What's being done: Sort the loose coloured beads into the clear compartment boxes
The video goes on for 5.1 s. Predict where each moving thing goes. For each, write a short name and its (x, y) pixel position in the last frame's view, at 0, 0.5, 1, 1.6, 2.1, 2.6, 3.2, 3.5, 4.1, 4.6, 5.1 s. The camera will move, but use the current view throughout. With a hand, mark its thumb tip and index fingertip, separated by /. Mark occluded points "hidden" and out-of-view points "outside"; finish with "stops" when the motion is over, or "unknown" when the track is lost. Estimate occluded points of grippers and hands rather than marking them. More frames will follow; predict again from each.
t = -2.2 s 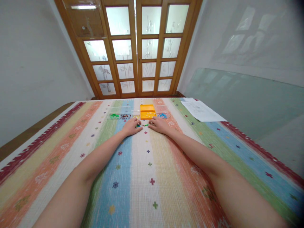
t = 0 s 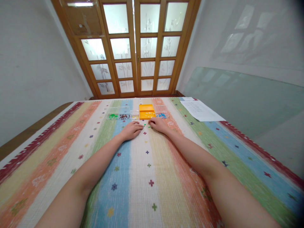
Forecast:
small green bead: hidden hidden hidden hidden (142, 125) (127, 117) (112, 118) (115, 116) hidden hidden hidden
small blue bead: hidden hidden hidden hidden (145, 126) (146, 126) (145, 126) (146, 125) (160, 113) (160, 113) hidden
left hand: (141, 131)/(145, 131) (138, 128)/(141, 129) (141, 131)/(145, 128) (143, 130)/(146, 128) (141, 127)/(144, 126) (123, 112)/(126, 110) (106, 113)/(108, 111) (112, 112)/(115, 112) (137, 128)/(140, 127) (135, 127)/(139, 126) (140, 131)/(145, 129)
right hand: (151, 124)/(149, 124) (152, 125)/(148, 125) (148, 125)/(145, 125) (148, 125)/(146, 126) (146, 128)/(145, 128) (147, 128)/(146, 128) (146, 128)/(145, 129) (147, 125)/(146, 127) (162, 114)/(160, 113) (162, 114)/(160, 112) (148, 124)/(145, 124)

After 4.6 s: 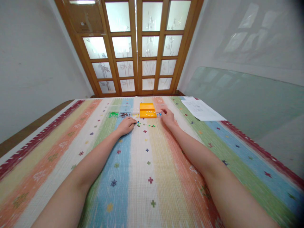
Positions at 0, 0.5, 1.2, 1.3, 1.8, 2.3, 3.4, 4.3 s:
left hand: (135, 125)/(139, 124) (140, 129)/(145, 127) (139, 127)/(143, 127) (138, 127)/(142, 127) (140, 128)/(145, 128) (142, 130)/(146, 128) (140, 127)/(143, 128) (139, 127)/(142, 126)
right hand: (163, 112)/(160, 110) (148, 122)/(145, 122) (146, 125)/(143, 125) (147, 124)/(144, 125) (148, 124)/(146, 125) (149, 123)/(147, 125) (151, 122)/(150, 124) (151, 121)/(151, 122)

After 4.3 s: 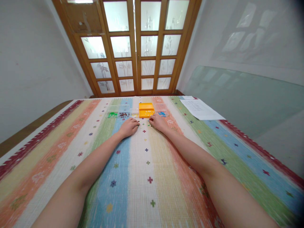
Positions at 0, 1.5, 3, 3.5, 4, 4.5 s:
small blue bead: hidden (142, 124) (153, 114) (160, 112) hidden hidden
small dark red bead: hidden hidden hidden hidden (138, 126) (131, 117)
left hand: (138, 127)/(141, 126) (136, 126)/(139, 126) (138, 128)/(139, 128) (137, 127)/(139, 128) (138, 127)/(139, 128) (130, 119)/(131, 119)
right hand: (151, 120)/(150, 122) (143, 126)/(142, 125) (154, 116)/(152, 116) (162, 112)/(160, 110) (156, 115)/(154, 115) (154, 116)/(152, 117)

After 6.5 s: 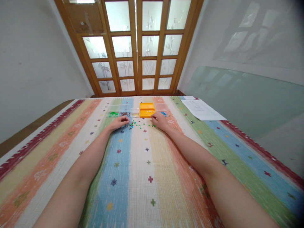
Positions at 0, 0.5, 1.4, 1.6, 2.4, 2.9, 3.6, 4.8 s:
small green bead: hidden (131, 124) (127, 117) (119, 114) (114, 113) hidden hidden hidden
left hand: (130, 123)/(129, 123) (131, 125)/(131, 125) (128, 119)/(127, 118) (121, 115)/(119, 114) (114, 113)/(115, 112) (129, 125)/(129, 125) (133, 125)/(133, 126) (137, 125)/(139, 126)

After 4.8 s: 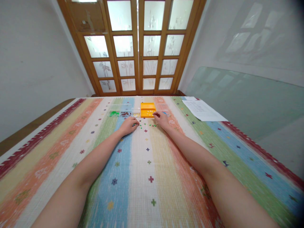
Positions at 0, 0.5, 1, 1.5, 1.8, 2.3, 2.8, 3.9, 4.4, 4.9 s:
small green bead: hidden hidden hidden hidden (140, 125) (128, 116) (111, 113) (113, 113) hidden hidden
left hand: (138, 125)/(140, 126) (140, 127)/(143, 126) (138, 125)/(140, 125) (140, 127)/(141, 128) (140, 127)/(141, 127) (129, 115)/(128, 117) (111, 112)/(110, 112) (113, 113)/(112, 111) (116, 114)/(116, 111) (122, 116)/(125, 115)
right hand: (156, 116)/(153, 115) (152, 117)/(150, 117) (143, 128)/(141, 127) (146, 123)/(145, 125) (145, 125)/(144, 127) (141, 130)/(140, 130) (144, 125)/(143, 127) (153, 114)/(152, 109) (149, 119)/(146, 118) (143, 127)/(140, 125)

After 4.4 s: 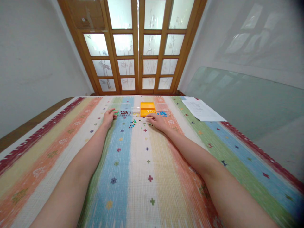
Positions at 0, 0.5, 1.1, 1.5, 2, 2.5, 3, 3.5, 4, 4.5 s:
small white bead: hidden hidden (139, 123) (142, 119) (148, 111) hidden hidden hidden hidden hidden
small white bead: hidden hidden hidden hidden hidden (139, 121) (142, 117) (149, 112) hidden hidden
left hand: (116, 113)/(116, 110) (121, 115)/(124, 114) (133, 121)/(135, 120) (133, 122)/(135, 121) (134, 123)/(136, 124) (133, 122)/(136, 121) (134, 122)/(137, 121) (134, 122)/(138, 121) (133, 122)/(137, 121) (132, 121)/(135, 121)
right hand: (149, 119)/(146, 117) (142, 127)/(140, 125) (140, 125)/(140, 126) (143, 120)/(142, 121) (150, 113)/(147, 112) (140, 122)/(139, 122) (143, 118)/(142, 119) (151, 113)/(148, 112) (149, 115)/(146, 114) (147, 116)/(145, 116)

